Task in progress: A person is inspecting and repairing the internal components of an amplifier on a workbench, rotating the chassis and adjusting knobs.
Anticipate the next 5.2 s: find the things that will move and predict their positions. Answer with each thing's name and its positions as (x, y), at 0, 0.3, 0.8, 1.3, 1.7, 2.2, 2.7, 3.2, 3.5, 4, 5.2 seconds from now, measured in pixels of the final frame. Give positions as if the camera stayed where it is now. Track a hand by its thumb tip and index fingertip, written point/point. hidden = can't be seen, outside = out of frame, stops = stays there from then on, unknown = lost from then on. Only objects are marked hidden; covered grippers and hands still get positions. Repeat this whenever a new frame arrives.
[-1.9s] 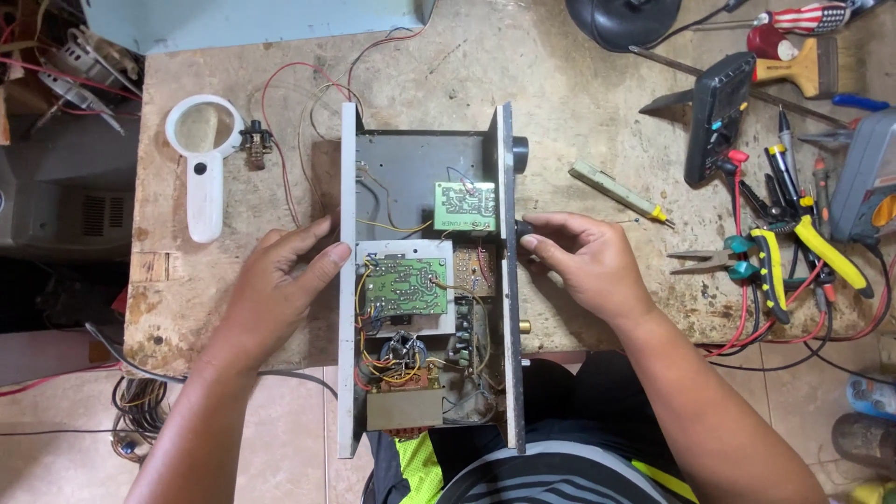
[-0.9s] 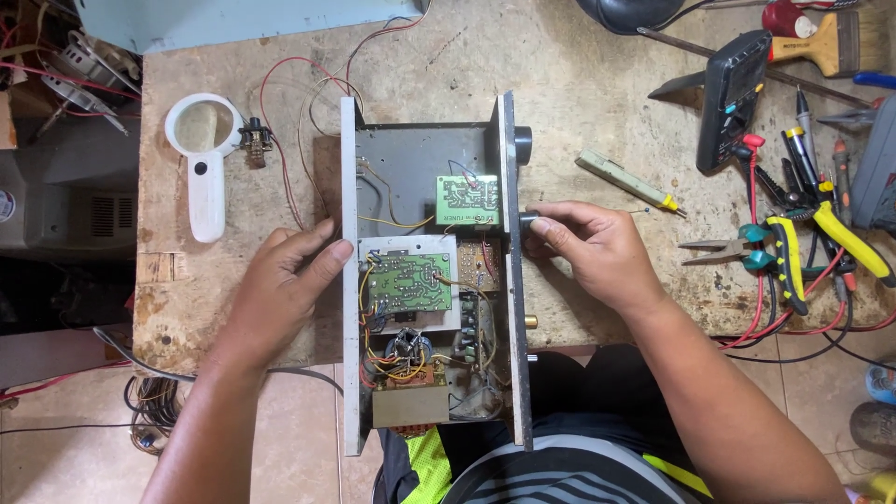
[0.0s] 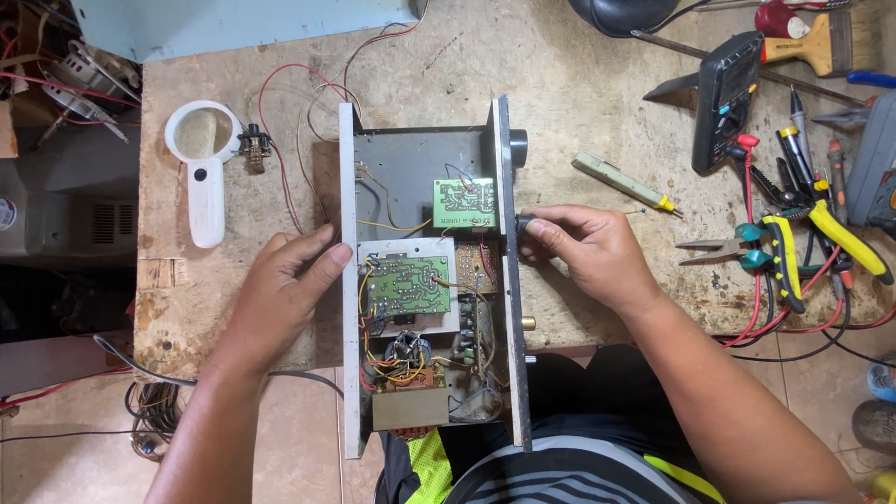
right hand: (533, 223)/(527, 210) (530, 225)/(527, 209) (520, 238)/(527, 211) (525, 232)/(531, 210) (522, 233)/(530, 207) (520, 231)/(526, 205) (517, 234)/(520, 213) (526, 221)/(522, 197) (522, 227)/(517, 207) (519, 223)/(509, 208) (517, 239)/(515, 206)

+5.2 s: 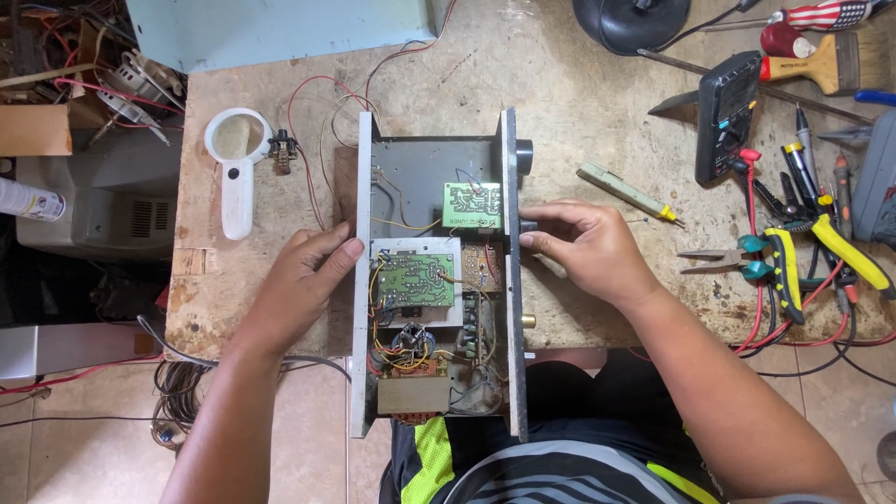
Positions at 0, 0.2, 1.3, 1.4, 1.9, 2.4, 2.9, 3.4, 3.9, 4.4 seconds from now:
open metal amplifier chassis: (438, 274) (437, 275) (439, 272) (439, 271) (436, 274) (444, 277) (417, 247) stops
small black knob: (528, 228) (528, 227) (530, 221) (530, 220) (564, 242) (599, 287) (638, 316) (611, 293) (607, 285) (608, 284)
yellow-tipped utility knife: (629, 193) (629, 193) (629, 193) (629, 193) (629, 193) (629, 193) (629, 193) (630, 195) (632, 165) (697, 294)
left hand: (356, 249)/(350, 223) (354, 249)/(349, 221) (351, 248)/(351, 221) (351, 249)/(351, 220) (367, 261)/(336, 224) (547, 400)/(541, 371) (590, 398)/(589, 373) (613, 307)/(613, 285) (615, 305)/(602, 263) (616, 297)/(609, 274)
right hand: (522, 240)/(521, 210) (522, 239)/(517, 209) (536, 229)/(528, 207) (539, 223)/(529, 205) (577, 236)/(557, 223) (606, 301)/(589, 268) (638, 332)/(634, 303) (646, 245)/(649, 219) (646, 192)/(657, 182) (677, 320)/(737, 284)

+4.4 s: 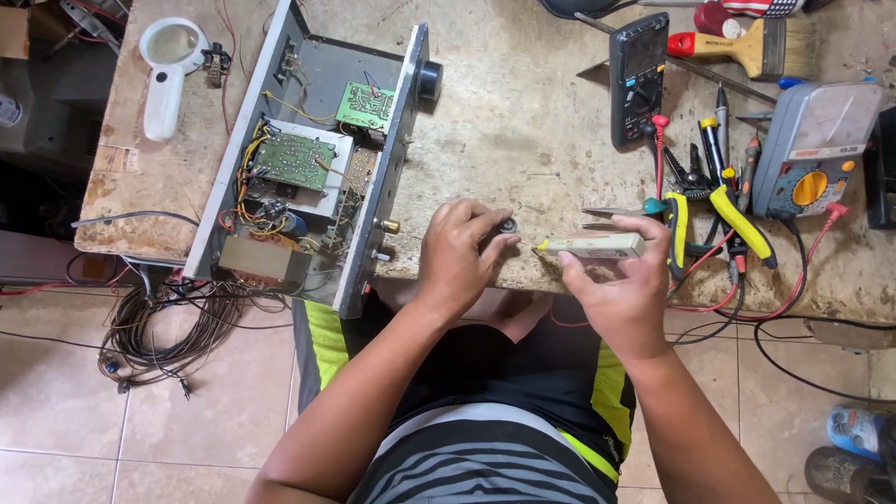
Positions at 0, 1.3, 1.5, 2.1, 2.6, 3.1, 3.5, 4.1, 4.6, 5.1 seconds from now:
small black knob: (507, 225) (510, 232) (512, 234) (508, 236) (510, 234) (504, 225) (506, 223) (521, 177) (536, 135) (536, 135)
yellow-tipped utility knife: (591, 246) (552, 263) (553, 261) (550, 260) (545, 266) (548, 189) (550, 172) stops
left hand: (512, 239)/(508, 216) (516, 245)/(512, 222) (516, 244)/(512, 224) (515, 242)/(511, 224) (513, 241)/(508, 223) (513, 238)/(503, 215) (510, 237)/(504, 216) (422, 335)/(404, 323) (180, 150)/(169, 143) (202, 154)/(199, 152)
right hand: (558, 260)/(610, 227) (554, 283)/(547, 256) (556, 273)/(548, 251) (555, 271)/(542, 254) (540, 277)/(540, 247) (540, 206)/(543, 190) (510, 225)/(511, 219) (432, 213)/(433, 204) (410, 149)/(416, 134) (409, 147)/(411, 129)

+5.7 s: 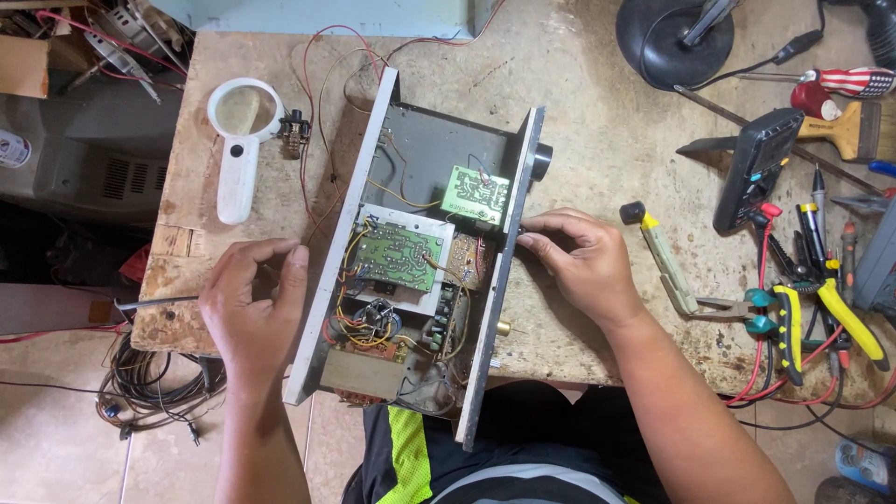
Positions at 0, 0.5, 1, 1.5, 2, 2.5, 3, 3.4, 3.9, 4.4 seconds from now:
left hand: (297, 248)/(293, 245) (306, 252)/(313, 243) (317, 256)/(330, 239) (493, 276)/(500, 193) (497, 282)/(516, 205) (501, 288)/(505, 212) (180, 220)/(164, 199) (176, 257)/(166, 246) (262, 261)/(258, 250) (300, 270)/(300, 264)

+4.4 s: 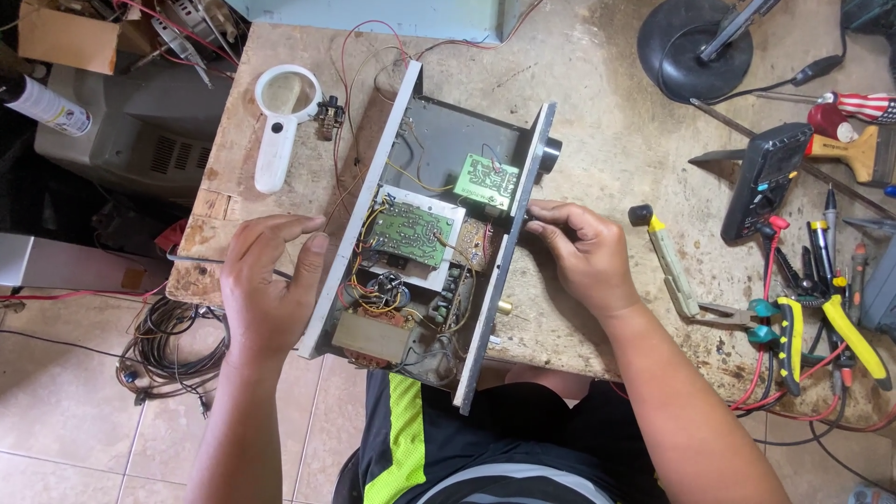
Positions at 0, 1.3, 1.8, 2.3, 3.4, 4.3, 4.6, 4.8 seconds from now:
small dark knob insert: hidden (570, 223) (556, 212) (565, 213) (538, 217) hidden hidden hidden
left hand: (321, 233)/(321, 227) (309, 239)/(310, 233) (309, 238)/(310, 231) (310, 237)/(311, 230) (309, 237)/(311, 229) (311, 252)/(332, 236) (318, 255)/(339, 240) (319, 253)/(338, 240)
right hand: (526, 224)/(527, 217) (564, 234)/(567, 216) (560, 213)/(556, 206) (567, 211)/(559, 206) (545, 215)/(535, 221) (531, 209)/(526, 229) stops

